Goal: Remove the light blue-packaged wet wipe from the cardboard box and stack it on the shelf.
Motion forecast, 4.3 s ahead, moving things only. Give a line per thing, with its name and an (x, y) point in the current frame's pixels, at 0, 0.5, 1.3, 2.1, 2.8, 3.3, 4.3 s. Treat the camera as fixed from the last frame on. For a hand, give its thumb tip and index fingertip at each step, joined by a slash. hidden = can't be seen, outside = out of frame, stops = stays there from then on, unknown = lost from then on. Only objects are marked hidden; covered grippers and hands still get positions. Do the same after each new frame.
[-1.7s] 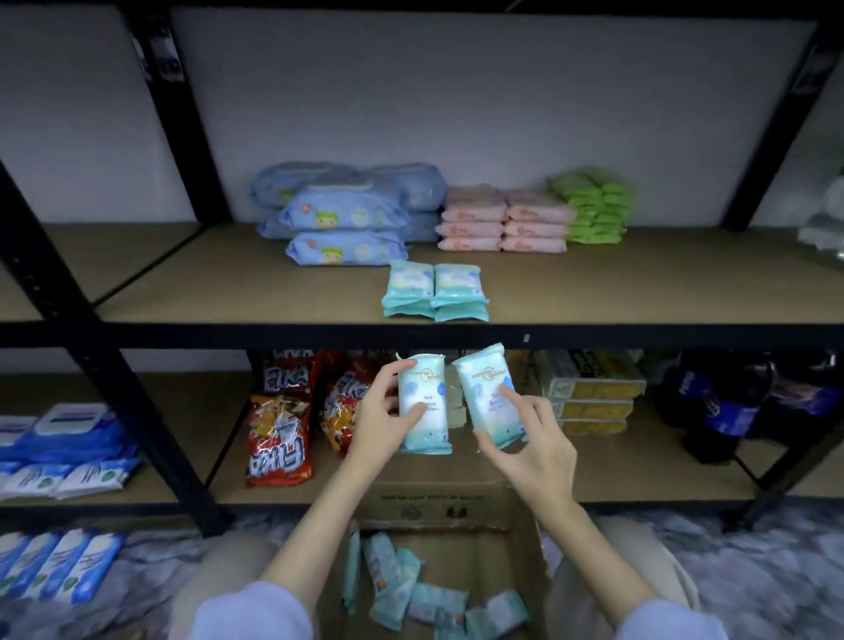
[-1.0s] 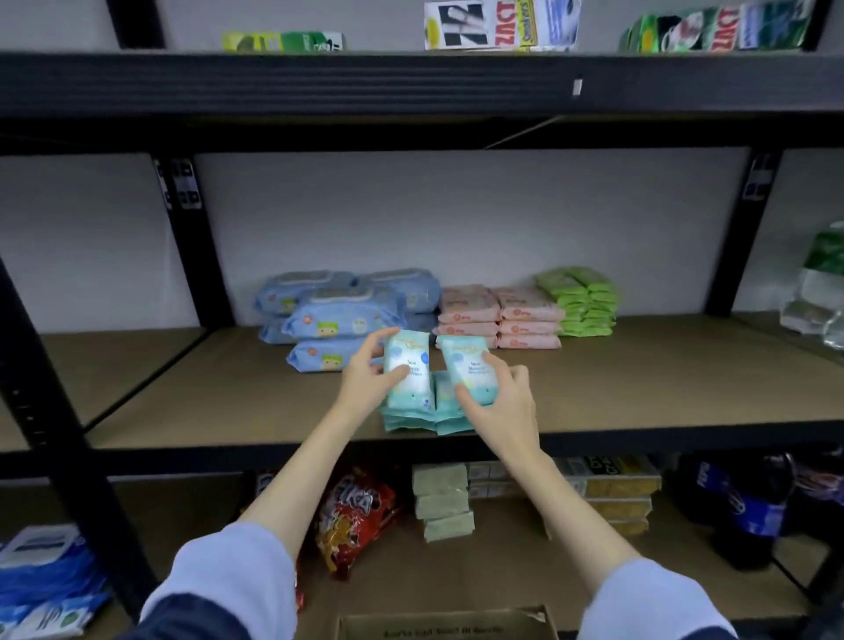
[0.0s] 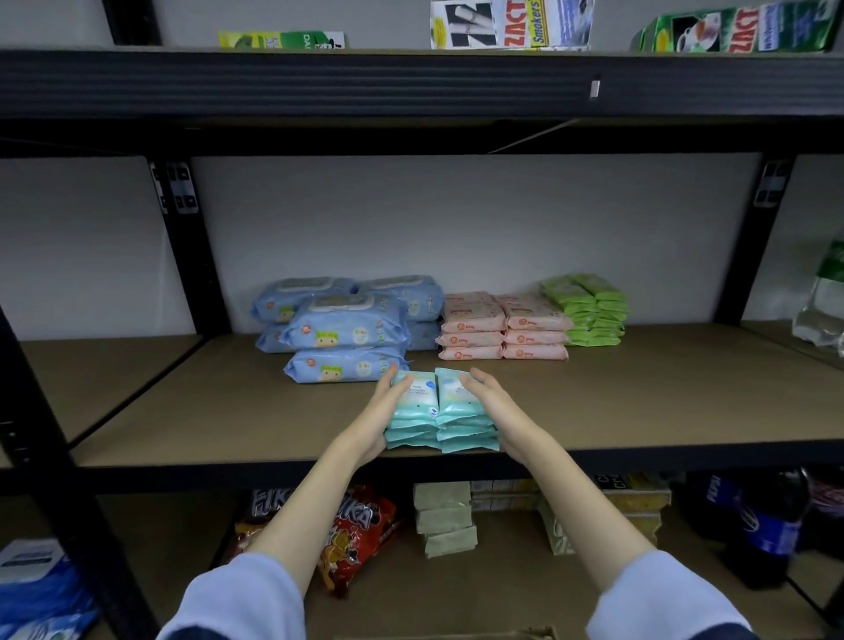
light blue wet wipe pack: (415, 395) (415, 396) (415, 398) (417, 398) (415, 416) stops
light blue wet wipe pack: (460, 393) (461, 393) (460, 395) (461, 395) (469, 416) stops
left hand: (417, 377)/(399, 361) (418, 383)/(394, 366) (421, 389)/(411, 365) (433, 398)/(425, 373) outside/(429, 627) outside outside
right hand: (457, 377)/(465, 368) (459, 371)/(457, 377) (448, 394)/(449, 374) (451, 398)/(450, 375) outside/(478, 616) outside outside

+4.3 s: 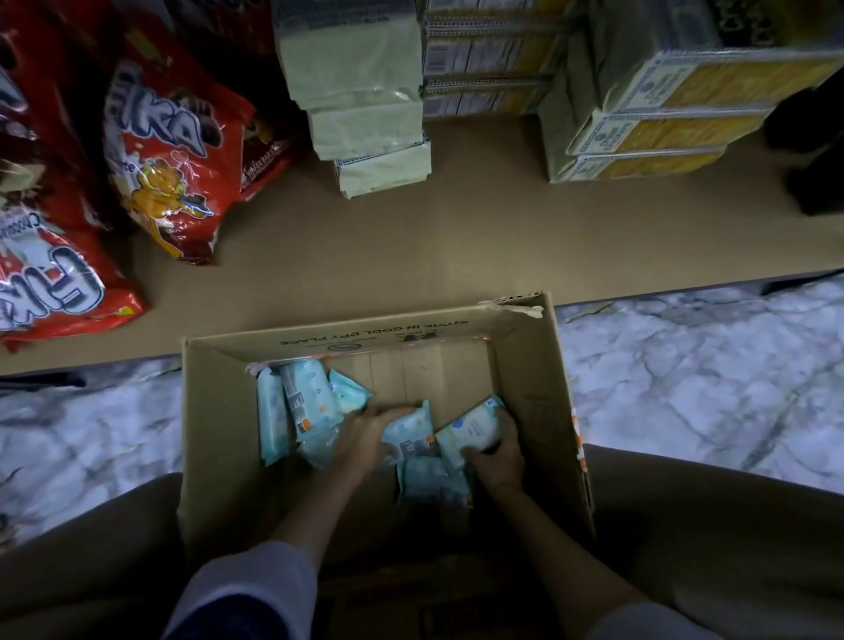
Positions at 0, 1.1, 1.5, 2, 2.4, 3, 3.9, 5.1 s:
light blue wet wipe pack: (407, 428) (331, 448) hidden hidden hidden hidden hidden hidden
light blue wet wipe pack: (471, 430) (607, 550) hidden hidden hidden hidden hidden hidden
left hand: (394, 448)/(408, 401) (367, 414)/(267, 295) unknown
right hand: (466, 456)/(497, 414) (546, 444)/(606, 299) unknown

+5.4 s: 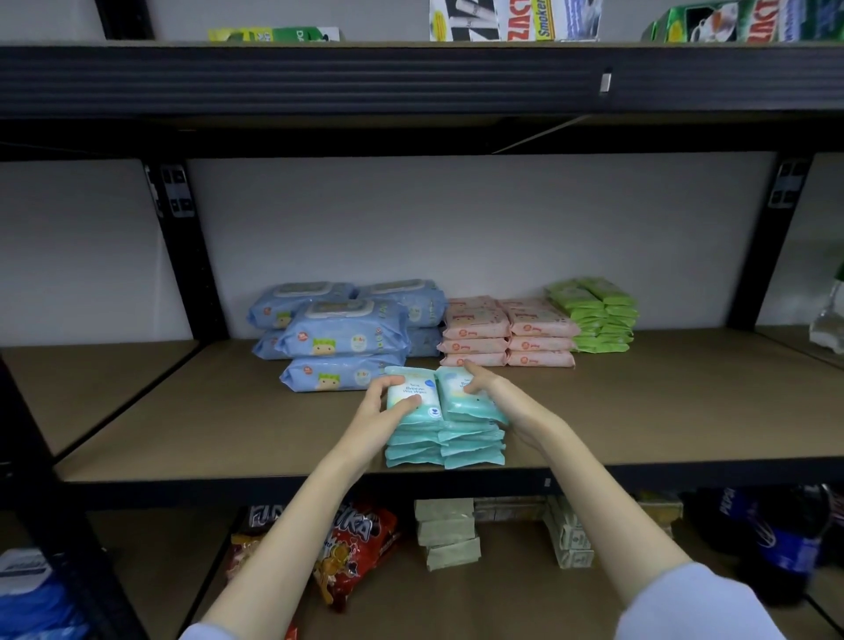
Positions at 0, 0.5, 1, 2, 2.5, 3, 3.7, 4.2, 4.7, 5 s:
light blue wet wipe pack: (413, 397) (413, 398) (414, 397) (413, 398) (415, 396) (412, 402) (413, 421) stops
light blue wet wipe pack: (468, 396) (470, 395) (470, 394) (463, 396) (466, 395) (464, 398) (469, 423) stops
left hand: (424, 394)/(411, 378) (430, 457)/(399, 377) (438, 460)/(399, 373) (419, 389)/(413, 360) (416, 364)/(415, 359) (405, 408)/(394, 383) outside outside outside outside
right hand: (455, 391)/(457, 361) (465, 458)/(488, 376) (459, 454)/(484, 378) (451, 385)/(457, 362) (451, 377)/(452, 368) (457, 401)/(473, 370) outside outside outside outside

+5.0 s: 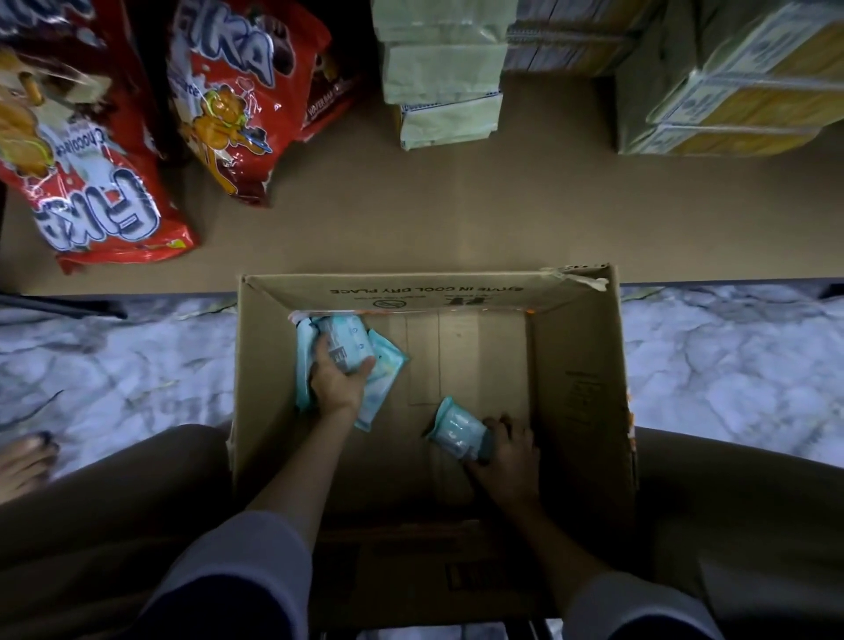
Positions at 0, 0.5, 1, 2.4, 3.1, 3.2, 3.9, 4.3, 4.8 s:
light blue wet wipe pack: (346, 343) (368, 361) (385, 338) hidden hidden hidden hidden hidden hidden
light blue wet wipe pack: (460, 430) (483, 403) (553, 354) hidden hidden hidden hidden hidden hidden
left hand: (374, 356)/(329, 330) (392, 394)/(355, 345) (434, 398)/(358, 287) unknown
right hand: (465, 451)/(488, 416) (477, 428)/(506, 412) (519, 373)/(591, 348) unknown

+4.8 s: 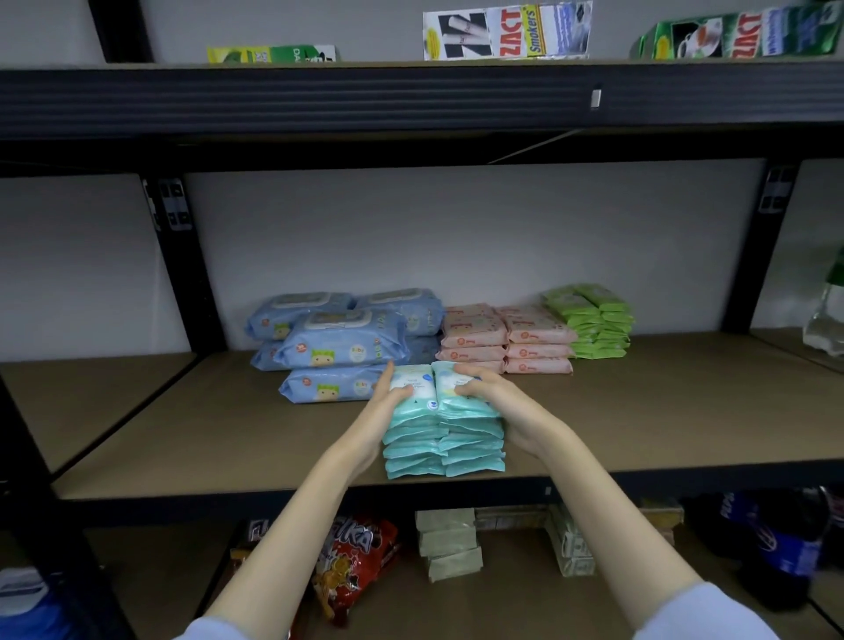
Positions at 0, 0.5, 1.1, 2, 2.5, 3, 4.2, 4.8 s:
light blue wet wipe pack: outside outside outside outside outside outside outside (440, 605)
left hand: (412, 382)/(393, 356) (418, 382)/(406, 360) (426, 391)/(409, 361) outside/(384, 630) outside outside outside outside/(436, 582)
right hand: (453, 388)/(447, 372) (450, 379)/(445, 371) (448, 390)/(447, 369) (479, 625)/(473, 600) outside outside outside (521, 631)/(530, 576)

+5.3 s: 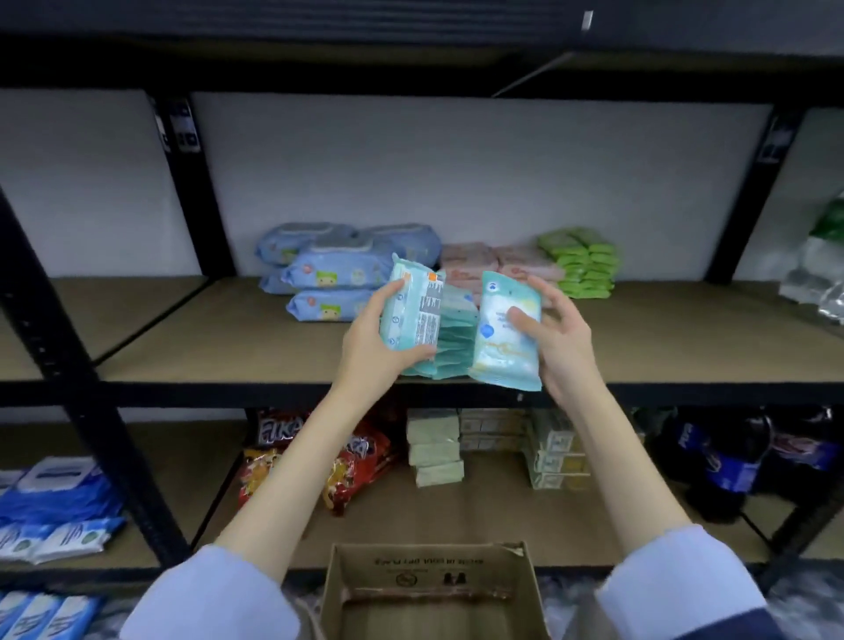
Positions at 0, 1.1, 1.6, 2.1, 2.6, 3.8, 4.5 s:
light blue wet wipe pack: (413, 310) (410, 300) (411, 300) (409, 302) (398, 300) (409, 301) (408, 297)
light blue wet wipe pack: (508, 331) (463, 298) (490, 268) (466, 303) (465, 300) (453, 290) (454, 288)
left hand: (435, 346)/(406, 281) (430, 296)/(407, 279) (428, 295)/(408, 277) (423, 289)/(406, 277) (414, 269)/(417, 255) (404, 272)/(398, 261) (412, 296)/(408, 277)
right hand: (506, 315)/(522, 282) (469, 296)/(502, 293) (521, 237)/(524, 219) (456, 289)/(455, 285) (458, 283)/(464, 276) (454, 268)/(454, 267) (446, 293)/(450, 282)

